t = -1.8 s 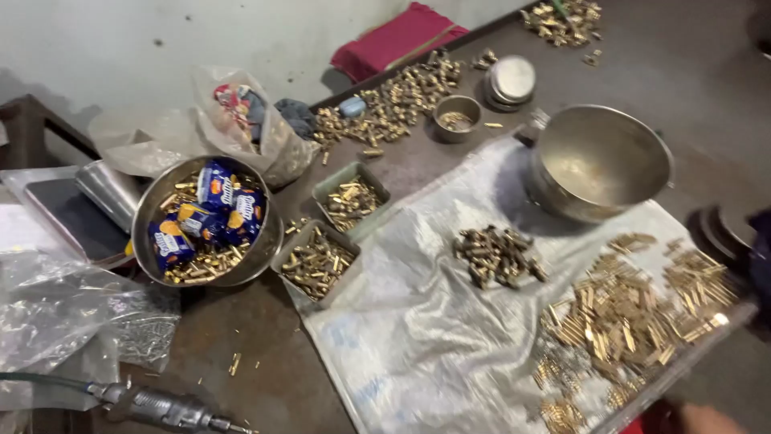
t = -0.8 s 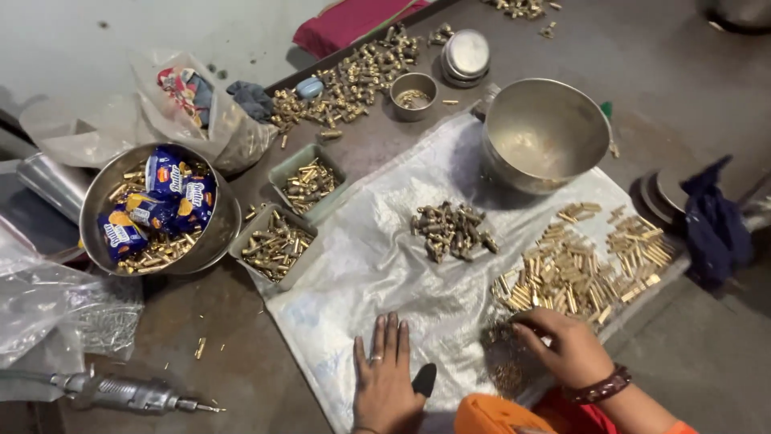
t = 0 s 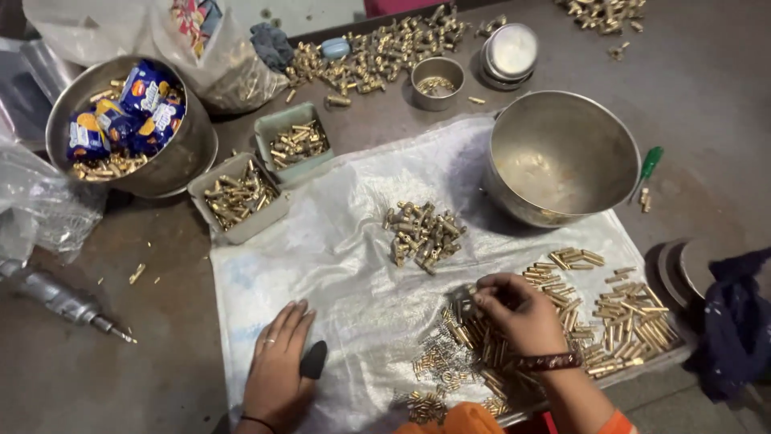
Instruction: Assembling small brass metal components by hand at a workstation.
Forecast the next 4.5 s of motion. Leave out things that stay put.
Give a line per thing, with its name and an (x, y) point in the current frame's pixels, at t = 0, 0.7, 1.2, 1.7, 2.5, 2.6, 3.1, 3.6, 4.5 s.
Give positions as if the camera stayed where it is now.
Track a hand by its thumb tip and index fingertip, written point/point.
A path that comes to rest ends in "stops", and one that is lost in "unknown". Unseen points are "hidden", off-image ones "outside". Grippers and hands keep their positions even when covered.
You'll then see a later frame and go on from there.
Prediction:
brass cross-shaped fitting: (477, 293) (472, 375) (364, 336) (380, 359) (386, 387) (390, 378) (402, 371) (380, 409) (363, 420)
small brass tube: hidden hidden hidden hidden hidden hidden (423, 342) (388, 397) hidden
left hand: (312, 356)/(312, 309) (315, 345)/(315, 326) (374, 348)/(390, 332) (386, 385)/(402, 365) (398, 409)/(410, 383) (399, 399)/(410, 374) (398, 398)/(407, 360) (378, 431)/(390, 401) (365, 393)/(383, 406)
right hand: (482, 302)/(482, 287) (470, 385)/(477, 352) (434, 356)/(427, 335) (420, 350)/(421, 334) (471, 327)/(468, 310) (481, 317)/(474, 298) (438, 345)/(433, 325) (403, 399)/(400, 378) (399, 389)/(394, 356)

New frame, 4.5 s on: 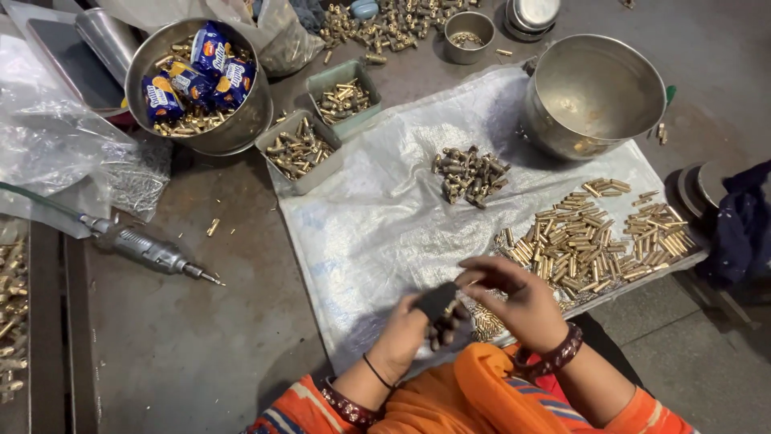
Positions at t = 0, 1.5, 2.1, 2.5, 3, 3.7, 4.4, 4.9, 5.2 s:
brass cross-shaped fitting: (443, 321) (427, 317) hidden hidden hidden hidden hidden hidden hidden
brass cross-shaped fitting: hidden hidden (500, 191) (500, 201) (424, 295) (436, 296) (446, 303) (446, 308) (454, 305)
left hand: (443, 298)/(458, 309) (422, 281)/(434, 306) (441, 279)/(438, 316) (438, 304)/(454, 296) (432, 306)/(440, 297) (449, 310)/(451, 294) (449, 321)/(460, 303) (453, 322)/(461, 298) (460, 324)/(466, 300)
right hand: (473, 291)/(465, 266) (441, 315)/(440, 299) (497, 200)/(499, 183) (503, 204)/(508, 195) (475, 281)/(478, 268) (506, 256)/(494, 241) (489, 264)/(479, 251) (464, 305)/(462, 290) (480, 290)/(479, 278)

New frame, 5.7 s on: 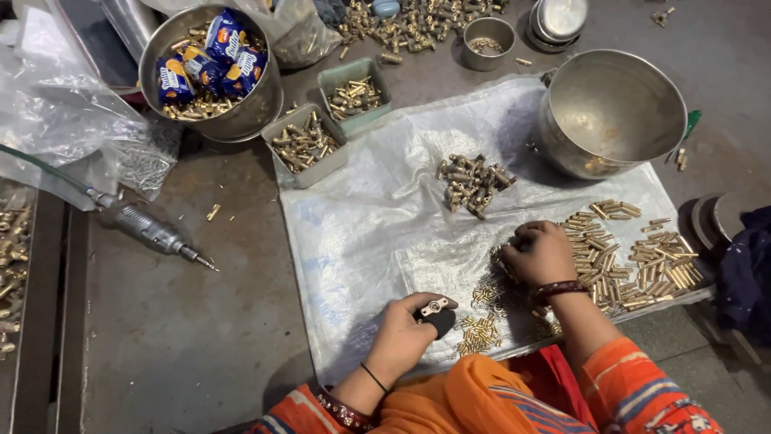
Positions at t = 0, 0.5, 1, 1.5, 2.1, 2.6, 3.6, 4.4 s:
brass cross-shaped fitting: (434, 307) (437, 314) (422, 346) (396, 336) (411, 332) (423, 332) hidden hidden
brass cross-shaped fitting: hidden hidden hidden hidden hidden hidden (412, 281) (424, 307)
small brass tube: (518, 244) (448, 301) hidden hidden hidden hidden hidden hidden
left hand: (448, 318)/(454, 305) (435, 337)/(447, 311) (431, 320)/(443, 335) (404, 304)/(420, 322) (409, 295)/(424, 318) (424, 306)/(436, 324) (418, 300)/(420, 272) (433, 320)/(439, 302)
right hand: (508, 246)/(517, 238) (461, 302)/(454, 289) (449, 325)/(446, 290) (474, 312)/(477, 299) (433, 329)/(432, 315) (442, 337)/(445, 323) (443, 266)/(441, 253) (485, 258)/(490, 240)

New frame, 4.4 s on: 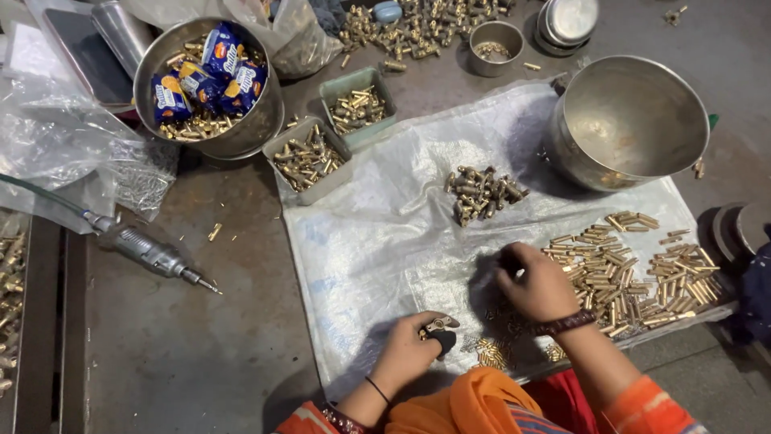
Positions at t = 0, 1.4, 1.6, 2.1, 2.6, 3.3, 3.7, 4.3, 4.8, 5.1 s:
brass cross-shaped fitting: (435, 325) (435, 323) (441, 331) (433, 338) (423, 366) (414, 348) (406, 338) (411, 346) (428, 371) (423, 379)
small brass tube: hidden (451, 308) (454, 317) (441, 333) hidden hidden hidden hidden hidden hidden
left hand: (445, 340)/(449, 320) (449, 336)/(453, 326) (446, 346)/(455, 326) (442, 352)/(451, 338) (434, 346)/(444, 351) (423, 321)/(432, 342) (412, 310)/(424, 328) (414, 310)/(432, 340) (430, 330)/(443, 356) (426, 346)/(444, 352)
right hand: (497, 275)/(501, 257) (467, 307)/(464, 295) (462, 308)/(462, 303) (446, 329)/(450, 319) (441, 355)/(441, 336) (485, 322)/(486, 309) (487, 318)/(489, 306) (482, 313)/(477, 307) (452, 371)/(454, 352) (441, 389)/(448, 371)

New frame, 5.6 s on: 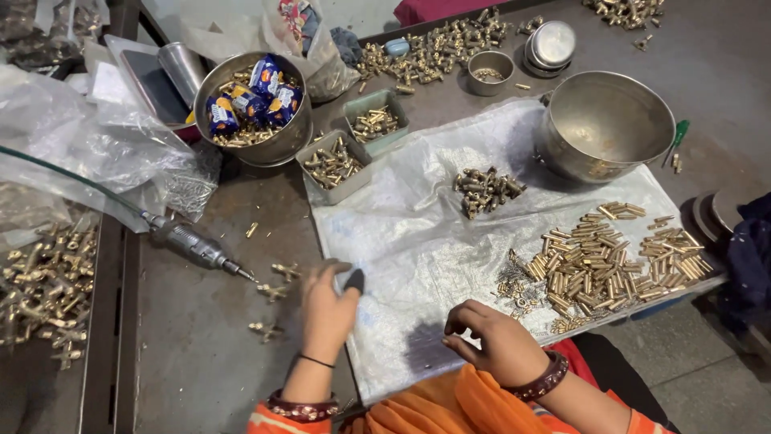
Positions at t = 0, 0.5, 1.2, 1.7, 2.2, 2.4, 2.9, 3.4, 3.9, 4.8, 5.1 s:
brass cross-shaped fitting: hidden hidden (468, 241) (487, 277) (463, 291) (444, 290) (439, 286) (442, 299) (431, 321) (446, 327) (436, 333)
small brass tube: hidden hidden hidden hidden hidden hidden (490, 275) (463, 308) (459, 316) (455, 320) hidden
left hand: (353, 287)/(347, 268) (457, 221)/(452, 201) (454, 243)/(467, 240) (474, 308)/(488, 288) (469, 315)/(475, 300) (453, 313)/(460, 300) (449, 310)/(456, 290) (450, 320)/(459, 305) (437, 338)/(450, 321) (458, 346)/(461, 336) (444, 311)/(453, 333)
right hand: (447, 344)/(451, 331) (499, 301)/(506, 294) (518, 253)/(520, 241) (499, 288)/(497, 275) (523, 249)/(517, 237) (542, 235)/(543, 224) (495, 262)/(490, 258) (469, 304)/(461, 298) (462, 331)/(459, 311) (466, 318)/(454, 300) (488, 306)/(479, 278)

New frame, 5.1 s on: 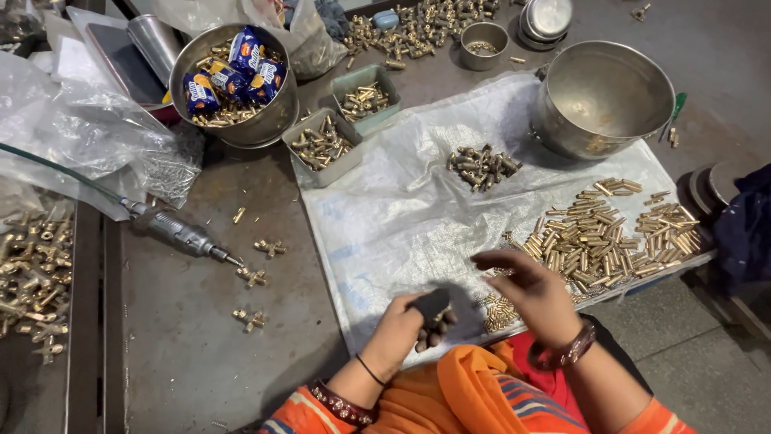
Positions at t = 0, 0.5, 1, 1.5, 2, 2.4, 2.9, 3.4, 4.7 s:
brass cross-shaped fitting: (435, 322) (435, 292) (446, 275) (461, 281) (456, 287) (341, 264) (263, 277) stops
brass cross-shaped fitting: hidden hidden hidden hidden hidden hidden (511, 170) (447, 254) (461, 273)
left hand: (442, 297)/(451, 318) (436, 274)/(450, 294) (438, 270)/(456, 288) (443, 273)/(464, 286) (440, 281)/(457, 295) (347, 281)/(338, 267) (367, 246)/(369, 226) (449, 276)/(463, 256) (468, 287)/(475, 272)
right hand: (487, 290)/(477, 262) (496, 296)/(489, 285) (487, 297)/(488, 279) (476, 283)/(479, 269) (462, 300)/(468, 289) (479, 279)/(483, 269) (511, 184)/(513, 166) (493, 241)/(492, 227) (501, 242)/(504, 229)

